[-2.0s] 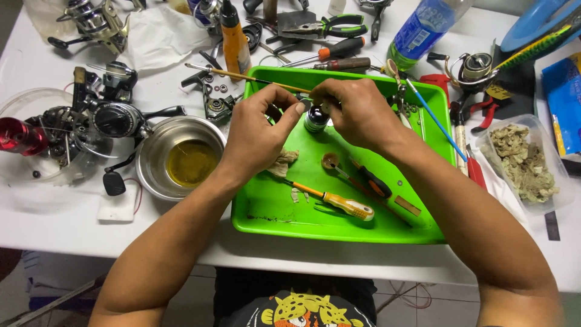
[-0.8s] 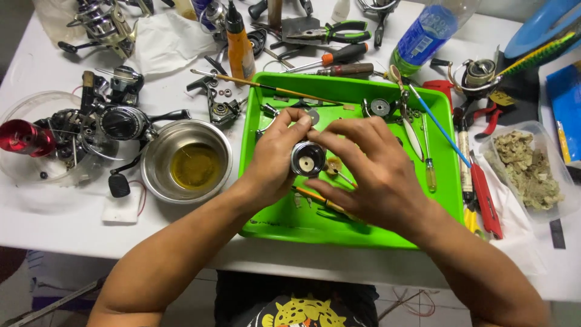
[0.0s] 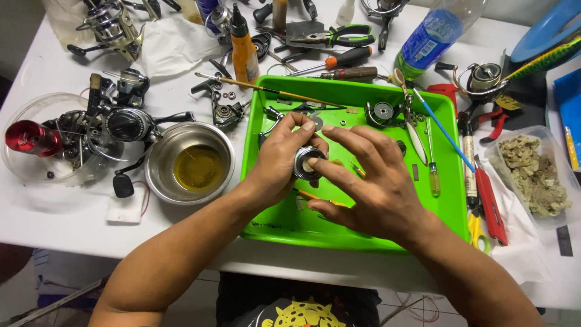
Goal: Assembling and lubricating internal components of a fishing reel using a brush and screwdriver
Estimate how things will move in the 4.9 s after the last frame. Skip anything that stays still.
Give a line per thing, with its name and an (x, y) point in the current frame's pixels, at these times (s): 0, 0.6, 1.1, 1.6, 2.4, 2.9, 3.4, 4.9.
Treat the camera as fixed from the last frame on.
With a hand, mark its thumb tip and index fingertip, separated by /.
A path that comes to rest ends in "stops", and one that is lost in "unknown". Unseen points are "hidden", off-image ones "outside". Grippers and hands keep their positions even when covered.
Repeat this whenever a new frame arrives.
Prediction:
black and silver reel spool: (310, 163) (311, 167) (320, 184) (318, 184) (321, 188) (321, 168) (310, 132) (313, 147)
gray metal drag washer: (315, 123) (321, 127) (335, 142) (344, 152) (323, 191) (321, 167) (310, 132) (313, 146)
left hand: (311, 121)/(312, 130) (316, 124)/(316, 133) (331, 142)/(331, 143) (320, 128)/(334, 141) (323, 128)/(338, 147) (315, 122)/(334, 155) (317, 153)/(322, 115) (337, 164)/(333, 136)
right hand: (308, 208)/(312, 160) (308, 210)/(314, 167) (354, 143)/(352, 137) (350, 150)/(351, 146) (333, 181)/(339, 175) (329, 196)/(324, 183) (411, 121)/(415, 115) (372, 139)/(377, 134)

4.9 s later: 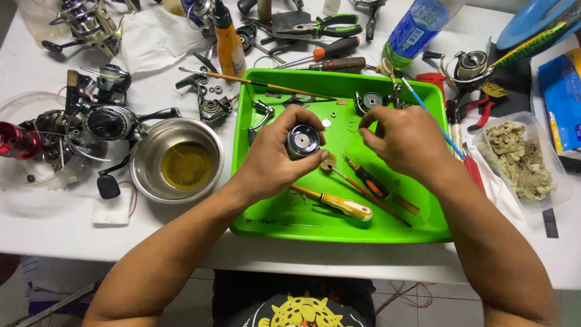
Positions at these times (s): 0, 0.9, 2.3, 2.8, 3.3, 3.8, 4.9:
black and silver reel spool: (302, 141) (300, 138) (314, 146) (315, 146) (313, 145) (312, 145) (305, 141)
gray metal drag washer: (301, 140) (299, 137) hidden (317, 146) hidden hidden hidden
left hand: (326, 156)/(322, 128) (321, 151)/(317, 125) (317, 165)/(326, 115) (328, 163)/(323, 107) (325, 163)/(321, 108) (318, 164)/(318, 103) (299, 151)/(306, 105)
right hand: (361, 131)/(366, 125) (359, 132)/(364, 120) (333, 142)/(335, 138) (332, 168)/(322, 144) (326, 145)/(334, 142) (326, 141)/(339, 145) (322, 176)/(311, 141)

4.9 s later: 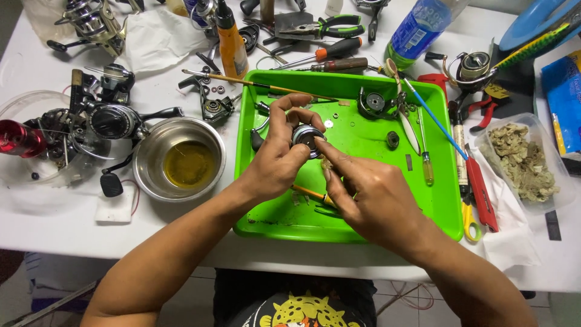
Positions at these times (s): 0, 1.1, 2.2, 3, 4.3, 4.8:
left hand: (302, 150)/(309, 105) (307, 145)/(310, 109) (306, 156)/(313, 107) (315, 154)/(317, 110) (307, 152)/(315, 114) (316, 157)/(315, 108)
right hand: (325, 176)/(314, 140) (336, 187)/(312, 139) (319, 152)/(328, 139) (321, 152)/(329, 142) (319, 149)/(329, 143) (332, 137)/(326, 123)

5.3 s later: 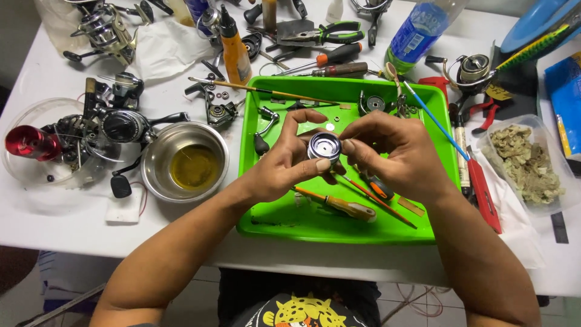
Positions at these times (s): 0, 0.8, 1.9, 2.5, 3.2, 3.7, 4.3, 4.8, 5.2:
black and silver reel spool: (324, 149) (320, 167) (318, 172) (312, 136) (318, 145) (312, 133) (310, 132) (313, 135) (320, 140)
gray metal drag washer: (325, 149) (319, 168) (318, 173) (313, 137) (318, 146) (313, 134) (311, 133) (313, 135) (321, 142)
red-handled paintbrush: (377, 200) (377, 200) (377, 200) (377, 200) (383, 179) (409, 149) (380, 141) (375, 139) (429, 128)
left hand: (323, 166)/(323, 121) (318, 181)/(333, 136) (313, 185)/(333, 137) (327, 159)/(313, 118) (331, 170)/(318, 128) (325, 156)/(315, 115) (324, 152)/(313, 113) (326, 155)/(315, 116) (331, 161)/(326, 123)
right hand: (345, 147)/(341, 136) (333, 179)/(324, 162) (332, 192)/(324, 157) (375, 149)/(386, 146) (369, 176)/(368, 170) (385, 144)/(379, 131) (359, 155)/(353, 154) (352, 154)/(352, 152) (400, 131)/(397, 132)

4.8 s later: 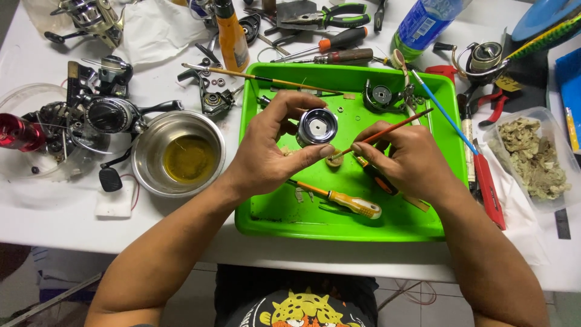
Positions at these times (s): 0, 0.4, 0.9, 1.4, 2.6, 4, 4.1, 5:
black and silver reel spool: (317, 128) (325, 133) (334, 147) (333, 150) (335, 152) (333, 155) (334, 156) (337, 160)
gray metal drag washer: (318, 128) (326, 135) (335, 148) (335, 150) (337, 153) hidden hidden (336, 162)
red-handled paintbrush: (384, 133) (446, 123) (458, 153) (462, 168) (463, 174) (442, 185) (447, 165) (455, 203)
left hand: (331, 150)/(320, 107) (336, 157)/(331, 115) (342, 170)/(342, 129) (342, 173)/(342, 130) (344, 177)/(344, 133) (346, 175)/(348, 137) (344, 174)/(349, 139) (329, 182)/(353, 139)
right hand: (356, 148)/(356, 145) (410, 125)/(407, 126) (402, 147)/(396, 140) (398, 153)/(388, 149) (396, 160)/(387, 157) (386, 162)/(391, 174) (394, 153)/(399, 169) (381, 186)/(376, 176)

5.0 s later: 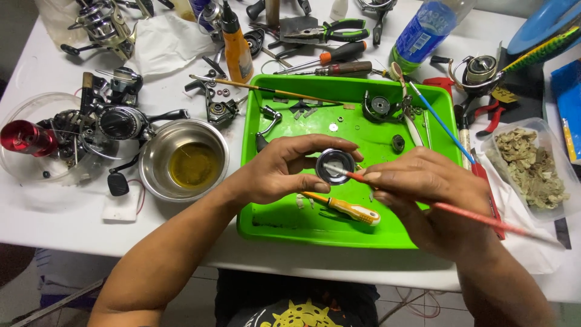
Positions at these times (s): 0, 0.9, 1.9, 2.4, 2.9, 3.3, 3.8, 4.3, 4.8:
red-handled paintbrush: (445, 206) (448, 196) (441, 221) (449, 184) (430, 224) (445, 211) (449, 214) (456, 209) (444, 216)
left hand: (328, 187)/(351, 147) (334, 193)/(356, 158) (335, 192)/(350, 152) (340, 190)/(350, 156) (339, 186)/(347, 149) (334, 183)/(350, 153) (336, 186)/(348, 148) (337, 184)/(350, 151) (332, 187)/(349, 153)
right hand: (376, 191)/(371, 181) (391, 190)/(382, 186) (372, 188)/(375, 175) (380, 170)/(391, 186) (364, 181)/(381, 184) (371, 190)/(367, 175) (374, 184)/(376, 176) (378, 182)/(383, 175) (370, 191)/(368, 179)

